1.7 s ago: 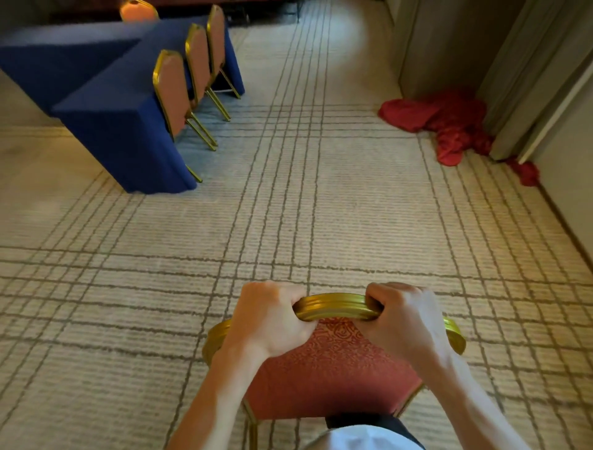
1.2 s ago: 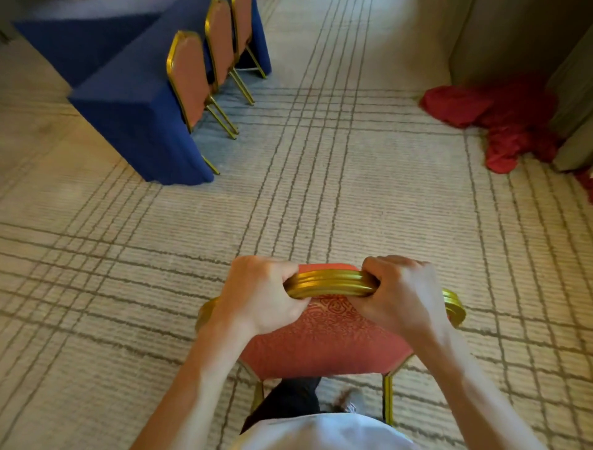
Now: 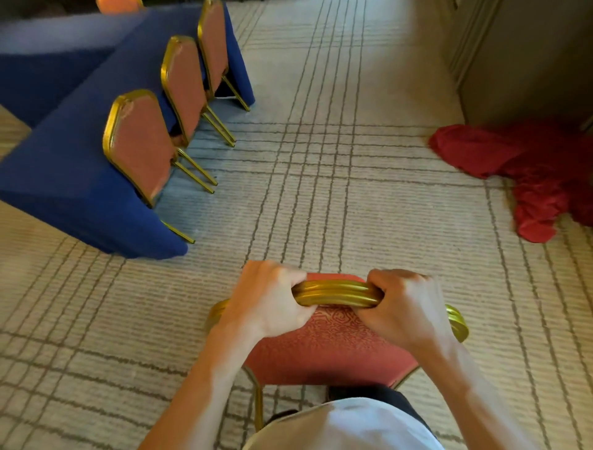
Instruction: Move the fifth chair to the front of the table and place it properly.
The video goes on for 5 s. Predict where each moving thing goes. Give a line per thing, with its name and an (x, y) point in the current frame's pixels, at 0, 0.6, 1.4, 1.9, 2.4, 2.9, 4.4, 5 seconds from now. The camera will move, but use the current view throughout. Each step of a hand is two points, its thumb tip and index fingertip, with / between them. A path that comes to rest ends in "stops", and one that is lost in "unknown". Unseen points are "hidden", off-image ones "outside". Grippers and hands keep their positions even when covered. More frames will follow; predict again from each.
red banquet chair with gold frame: (332, 341) (323, 170) (323, 53) (337, 6) outside outside outside outside
left hand: (317, 299)/(290, 300) (308, 144)/(286, 146) (318, 39)/(302, 29) outside outside outside outside outside
right hand: (356, 300)/(379, 301) (340, 149)/(354, 138) (337, 34)/(351, 32) outside outside outside outside outside

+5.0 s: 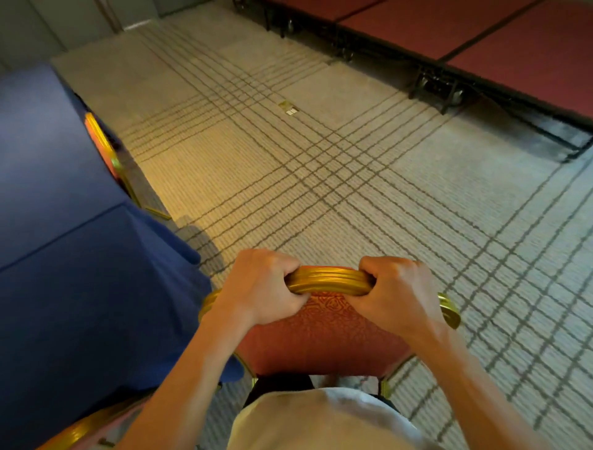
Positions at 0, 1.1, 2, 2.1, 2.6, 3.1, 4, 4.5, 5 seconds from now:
red banquet chair with gold frame: (326, 331) (260, 108) (209, 53) (199, 49) (158, 27) (134, 15) (71, 18) (49, 22) (37, 38)
left hand: (306, 283)/(281, 286) (248, 99)/(232, 90) (194, 53)/(181, 44) (184, 50)/(170, 40) (144, 29)/(132, 17) (120, 20)/(111, 12) (59, 26)/(51, 21) (37, 30)/(28, 22) (28, 44)/(24, 40)
right hand: (346, 284)/(373, 287) (270, 94)/(280, 84) (208, 44)/(215, 36) (199, 42)/(204, 34) (160, 22)/(164, 10) (132, 12)/(133, 4) (63, 13)/(64, 9) (36, 21)/(38, 20) (27, 41)/(23, 33)

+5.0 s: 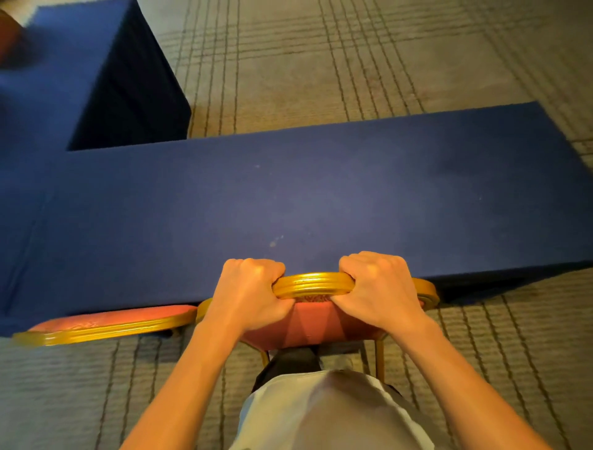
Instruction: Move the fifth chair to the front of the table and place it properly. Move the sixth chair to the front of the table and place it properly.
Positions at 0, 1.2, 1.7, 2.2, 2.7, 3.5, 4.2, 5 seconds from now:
red banquet chair with gold frame: (315, 317) (305, 298) (306, 298) (299, 300) (299, 301) (298, 298) (324, 269) (324, 269)
left hand: (283, 290)/(263, 289) (278, 294)/(267, 294) (286, 306)/(268, 310) (288, 308)/(270, 307) (286, 306)/(267, 304) (279, 323)/(274, 303) (167, 415)/(165, 386) outside
right hand: (337, 286)/(355, 284) (301, 295)/(317, 292) (309, 312)/(318, 303) (307, 317)/(306, 305) (306, 319)/(305, 310) (300, 323)/(294, 305) (173, 409)/(162, 376) outside

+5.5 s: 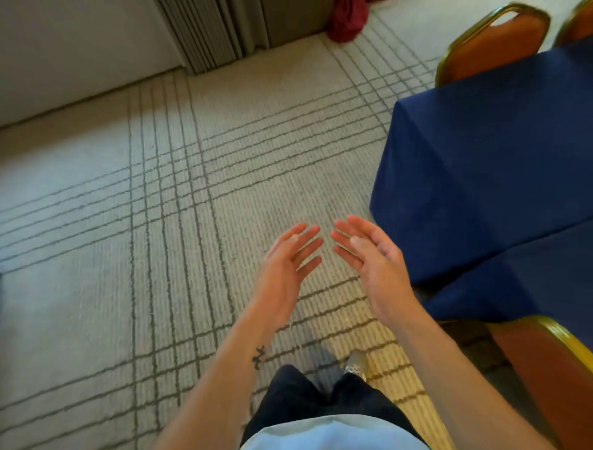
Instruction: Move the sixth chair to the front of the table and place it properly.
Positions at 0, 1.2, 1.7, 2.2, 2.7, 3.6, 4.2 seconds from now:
left hand: (297, 237)/(306, 226) (296, 2)/(304, 0) outside outside outside outside outside
right hand: (355, 239)/(349, 222) (333, 5)/outside outside outside outside outside outside

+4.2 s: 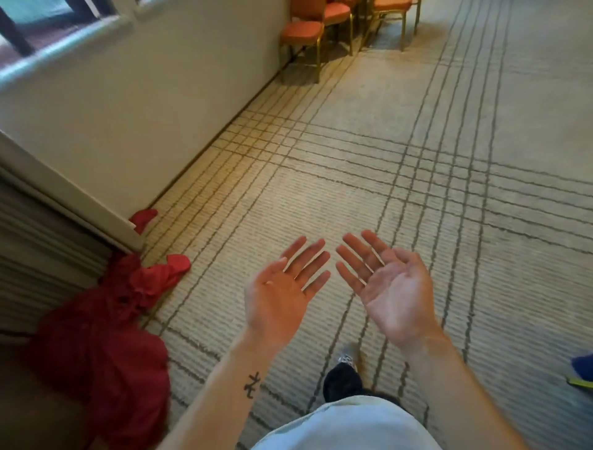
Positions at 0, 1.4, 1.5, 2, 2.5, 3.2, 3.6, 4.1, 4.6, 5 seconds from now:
left hand: (289, 258)/(309, 239) (315, 21)/(322, 22) (320, 10)/(327, 11) outside outside outside outside outside outside outside
right hand: (389, 246)/(360, 234) (356, 19)/(345, 23) (359, 11)/(348, 15) outside outside outside outside outside outside outside

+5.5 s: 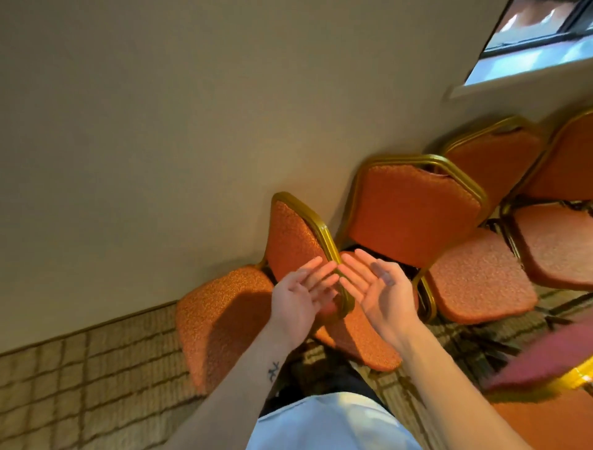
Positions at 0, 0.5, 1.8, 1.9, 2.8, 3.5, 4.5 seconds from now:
red banquet chair with gold frame: (269, 276) (269, 276) (269, 276) (212, 310) (172, 326) (138, 346) (124, 341)
left hand: (308, 273)/(323, 264) (307, 247)/(314, 238) (183, 298)/(187, 290) (169, 302)/(167, 291) (27, 333)/outside outside outside
right hand: (375, 261)/(356, 254) (348, 210)/(334, 212) (215, 235)/(197, 255) (194, 242)/(178, 259) (42, 297)/(34, 297) outside outside

